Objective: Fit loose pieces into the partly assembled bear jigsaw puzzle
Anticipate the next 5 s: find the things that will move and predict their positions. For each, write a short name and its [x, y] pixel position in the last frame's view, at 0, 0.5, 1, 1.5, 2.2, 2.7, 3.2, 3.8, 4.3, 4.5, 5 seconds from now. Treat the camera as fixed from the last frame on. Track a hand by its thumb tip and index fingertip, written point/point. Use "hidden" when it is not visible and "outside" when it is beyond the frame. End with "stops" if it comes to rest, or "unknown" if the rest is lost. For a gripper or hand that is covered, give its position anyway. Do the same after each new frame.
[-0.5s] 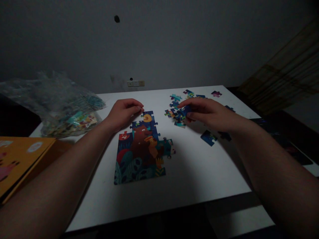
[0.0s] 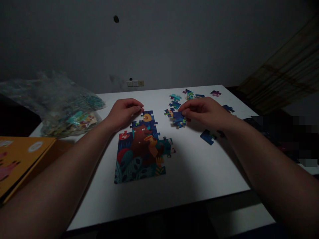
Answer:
dark blue puzzle piece with green spots: [178, 118] [177, 119] [176, 121] [158, 118] [138, 117] stops
left hand: [142, 109]/[141, 107] [142, 109]/[141, 108] [141, 110]/[141, 108] [141, 108]/[141, 106] [136, 106]/[138, 102] [136, 105]/[137, 102] [135, 105]/[136, 101] [135, 106]/[136, 103] stops
right hand: [179, 114]/[178, 114] [178, 114]/[176, 117] [177, 115]/[176, 118] [163, 116]/[161, 117] [142, 112]/[135, 112] [142, 113]/[140, 114] [185, 69]/[186, 75] [197, 90]/[200, 93] [198, 98]/[195, 96] [201, 107]/[202, 104] [207, 121]/[207, 115]

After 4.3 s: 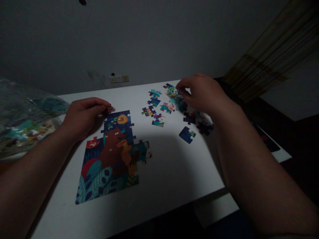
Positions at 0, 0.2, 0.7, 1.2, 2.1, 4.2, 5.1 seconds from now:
pink puzzle piece: hidden hidden hidden hidden hidden [124, 117] [128, 122]
teal patterned puzzle piece: hidden hidden hidden hidden [192, 101] [135, 106] [133, 113]
left hand: [107, 109]/[108, 106] [107, 109]/[109, 107] [108, 110]/[109, 106] [107, 110]/[108, 106] [108, 111]/[108, 106] [126, 119]/[129, 115] [127, 131]/[127, 116]
right hand: [177, 94]/[174, 92] [182, 103]/[182, 100] [188, 117]/[187, 111] [198, 105]/[195, 103] [193, 107]/[189, 96] [129, 108]/[133, 112] [125, 115]/[134, 120]

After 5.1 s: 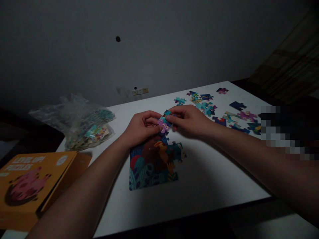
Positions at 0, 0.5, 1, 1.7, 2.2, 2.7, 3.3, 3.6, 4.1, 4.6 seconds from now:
pink puzzle piece: [163, 125] [157, 121] [157, 120] [156, 120] [157, 121] [168, 129] [186, 121] stops
teal patterned puzzle piece: [167, 117] [168, 119] [168, 117] [169, 118] [170, 123] [182, 118] [195, 112] stops
left hand: [164, 132]/[161, 120] [161, 123]/[157, 116] [162, 121]/[157, 116] [160, 120]/[150, 116] [166, 125]/[159, 119] [148, 117]/[146, 119] [153, 124]/[151, 116] [155, 127]/[151, 116] stops
right hand: [163, 119]/[167, 123] [168, 119]/[168, 123] [166, 116]/[169, 120] [167, 117]/[169, 118] [163, 131]/[162, 129] [173, 124]/[175, 129] [191, 116]/[192, 118] [190, 114]/[189, 119] [197, 102]/[195, 107] [298, 125]/[273, 119]

